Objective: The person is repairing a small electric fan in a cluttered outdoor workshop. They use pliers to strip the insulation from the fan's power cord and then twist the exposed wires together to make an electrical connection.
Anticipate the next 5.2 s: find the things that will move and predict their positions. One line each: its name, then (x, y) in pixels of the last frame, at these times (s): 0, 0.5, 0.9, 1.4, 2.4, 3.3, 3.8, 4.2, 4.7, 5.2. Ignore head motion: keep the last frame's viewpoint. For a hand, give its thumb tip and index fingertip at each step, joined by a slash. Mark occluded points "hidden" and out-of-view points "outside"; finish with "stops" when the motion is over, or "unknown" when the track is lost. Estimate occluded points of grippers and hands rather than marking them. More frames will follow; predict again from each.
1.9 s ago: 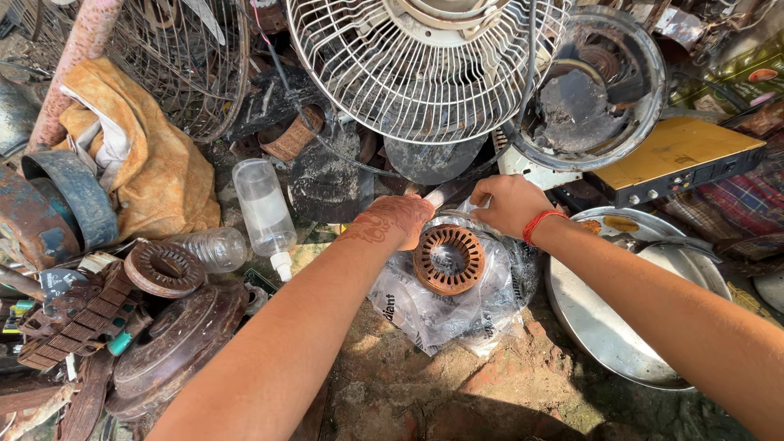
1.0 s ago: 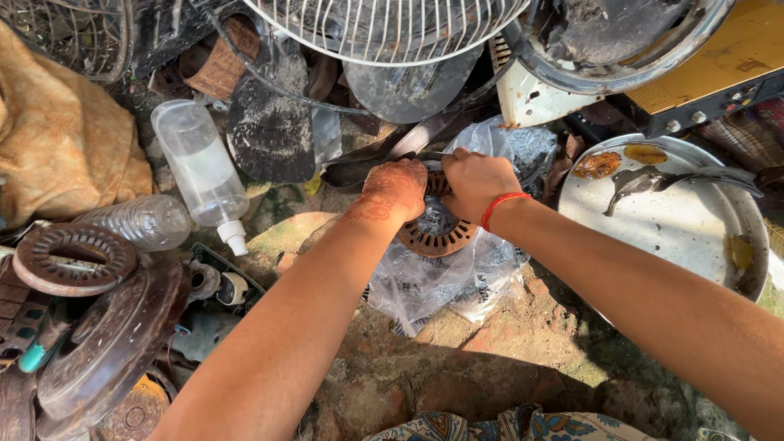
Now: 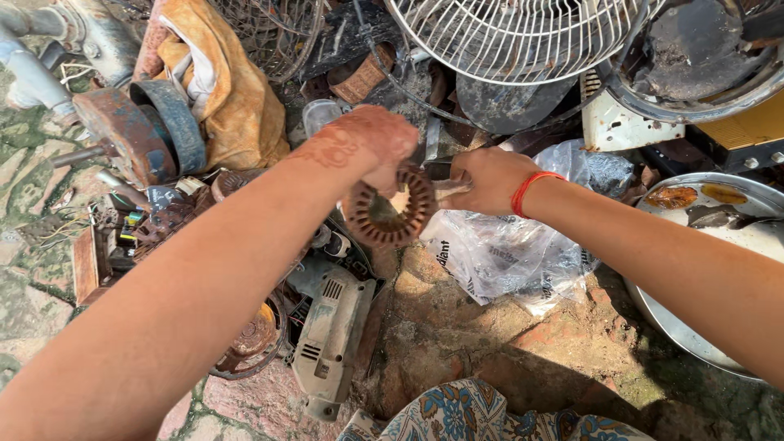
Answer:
rusty slotted stator ring: (390, 206) (289, 201) (332, 187) (368, 222) stops
white wire fan guard with hub and round cover: (514, 22) (514, 22) (514, 22) (514, 22) (514, 22) (514, 22) outside outside outside outside
left hand: (387, 200)/(383, 163) (267, 178)/(263, 162) (295, 156)/(294, 141) outside/(469, 19) (467, 51)/outside (470, 50)/outside (479, 52)/outside (474, 53)/outside (472, 59)/outside outside
right hand: (445, 208)/(460, 180) (459, 218)/(469, 201) (450, 206)/(462, 196) (453, 69)/outside (556, 40)/outside (549, 12)/outside outside unknown

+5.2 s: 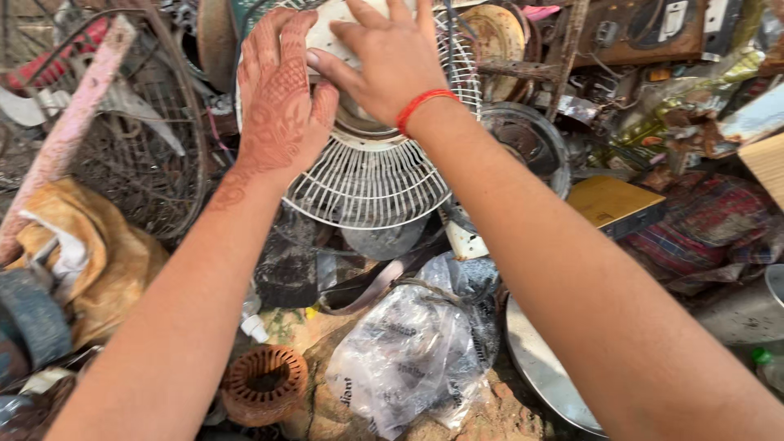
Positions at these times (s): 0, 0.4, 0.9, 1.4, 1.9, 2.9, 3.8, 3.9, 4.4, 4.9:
white wire fan guard with hub and round cover: (361, 123) (370, 112) (360, 112) (365, 117) (355, 124) (354, 111) (357, 105) (356, 109) (359, 106) (369, 115)
left hand: (323, 89)/(311, 28) (323, 59)/(345, 11) (326, 42)/(331, 31) (309, 81)/(300, 65) (308, 72)/(294, 60) (195, 170)/(139, 117) (182, 172)/(148, 120) (184, 185)/(151, 121) outside (312, 36)/(289, 48)
right hand: (319, 65)/(339, 31) (345, 59)/(347, 38) (345, 61)/(342, 42) (361, 65)/(352, 46) (349, 66)/(343, 48) (323, 15)/(358, 22) (339, 1)/(360, 21) (337, 0)/(358, 20) (336, 2)/(357, 23) (348, 18)/outside

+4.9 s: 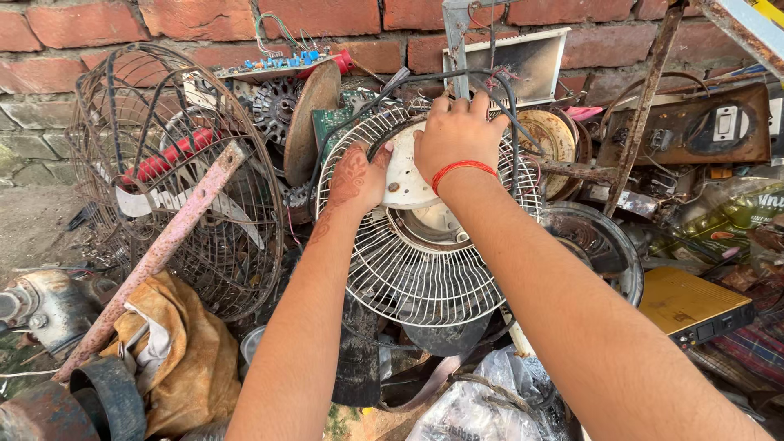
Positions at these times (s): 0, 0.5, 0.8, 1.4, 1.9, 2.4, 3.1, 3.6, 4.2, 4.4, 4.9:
left hand: (384, 146)/(361, 152) (174, 138)/(196, 124) (179, 76)/(195, 64) (227, 213)/(246, 191) (291, 195)/(296, 191) (329, 310)/(304, 328) (374, 365)/(341, 308) (361, 285)/(346, 279) (365, 308)/(368, 322) (373, 309)/(373, 329) (377, 336)/(355, 341)
right hand: (420, 137)/(447, 106) (417, 134)/(445, 113) (413, 135)/(439, 115) (410, 139)/(435, 118) (410, 137)/(437, 115) (416, 139)/(445, 112) (415, 134)/(438, 102) (417, 134)/(440, 103) (419, 137)/(440, 117) (418, 135)/(441, 117) (425, 135)/(446, 120)

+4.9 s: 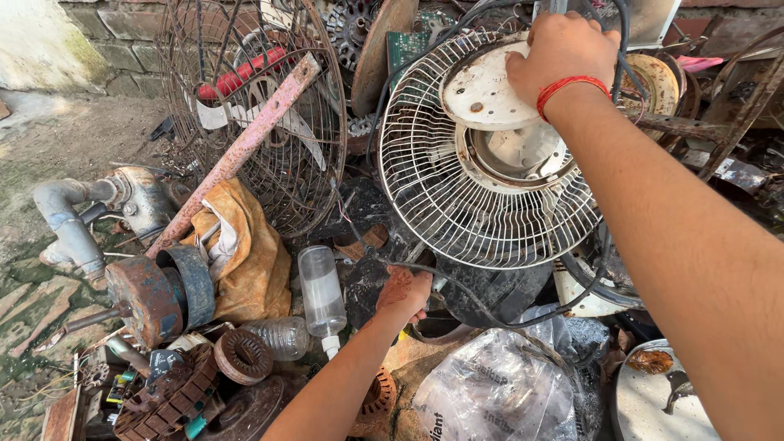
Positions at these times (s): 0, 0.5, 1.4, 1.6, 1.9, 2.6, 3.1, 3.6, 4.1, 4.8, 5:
U-shaped metal bracket: (431, 294) (434, 311) (468, 317) (465, 319) (456, 317) (459, 319) (476, 344) (453, 321) (423, 318) (463, 303) (466, 302)
left hand: (428, 270)/(405, 274) (431, 264)/(422, 260) (461, 281)/(445, 273) (461, 281)/(443, 277) (455, 281)/(434, 274) (455, 283)/(434, 253) (468, 304)/(452, 277) (445, 312)/(428, 328) (424, 328)/(412, 327) (428, 323)/(431, 283) (430, 319)/(431, 282)
right hand: (515, 63)/(541, 48) (488, 70)/(495, 61) (473, 188)/(474, 113) (494, 193)/(495, 143) (516, 323)/(511, 303) (524, 297)/(558, 258) (519, 314)/(545, 267) (521, 306)/(565, 257) (533, 319)/(538, 286) (506, 328)/(511, 307) (506, 328)/(510, 304)

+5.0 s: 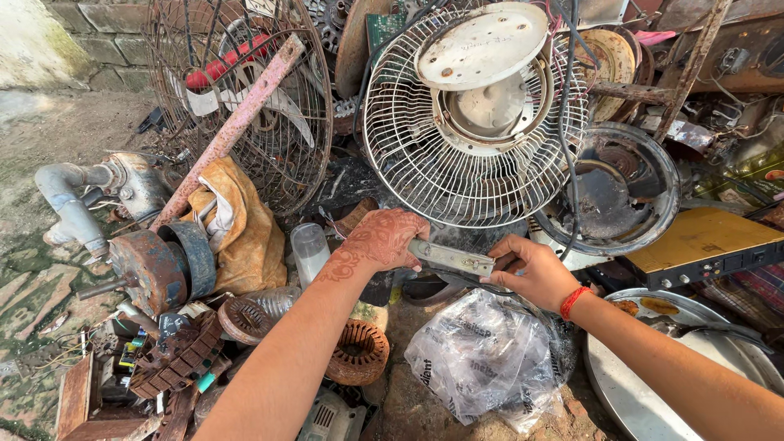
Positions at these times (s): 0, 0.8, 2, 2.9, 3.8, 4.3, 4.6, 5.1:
U-shaped metal bracket: (451, 258) (443, 249) (450, 247) (456, 245) (474, 252) (463, 264) (465, 273) (470, 285)
left hand: (418, 274)/(418, 242) (436, 271)/(452, 205) (432, 265)/(429, 242) (441, 249)/(425, 262) (430, 271)/(433, 254) (415, 264)/(415, 243) (420, 270)/(416, 251) (433, 266)/(425, 263)
right hand: (488, 280)/(491, 259) (449, 265)/(445, 241) (493, 259)/(492, 231) (492, 243)/(484, 255) (520, 255)/(514, 253) (516, 234)/(515, 268) (518, 233)/(514, 264) (517, 237)/(508, 246)

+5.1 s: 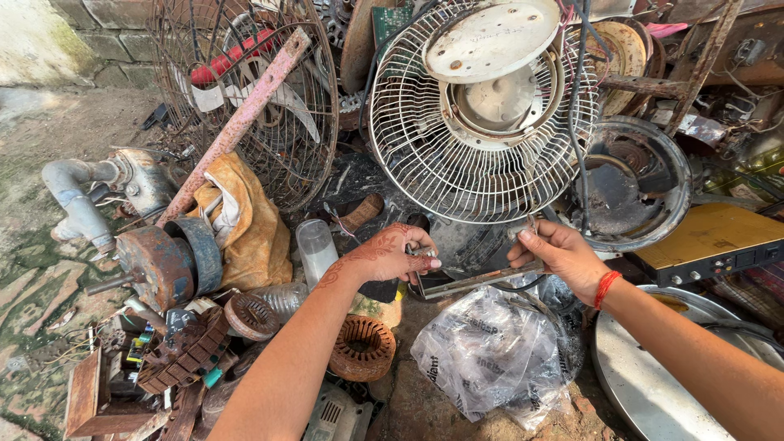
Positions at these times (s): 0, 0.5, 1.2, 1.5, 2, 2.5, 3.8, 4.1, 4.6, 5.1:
left hand: (440, 262)/(431, 259) (432, 253)/(426, 259) (434, 253)/(421, 253) (433, 255)/(421, 256) (427, 268)/(418, 265) (433, 270)/(420, 264) (467, 244)/(456, 226) (468, 246)/(457, 227) (457, 255)/(449, 236) (427, 268)/(427, 252)
right hand: (525, 233)/(516, 242) (518, 239)/(508, 243) (504, 235)/(513, 242) (502, 236)/(509, 242) (507, 260)/(500, 252) (516, 271)/(505, 255) (519, 278)/(508, 264) (516, 280)/(505, 267) (517, 285)/(509, 272) (508, 292)/(512, 286)

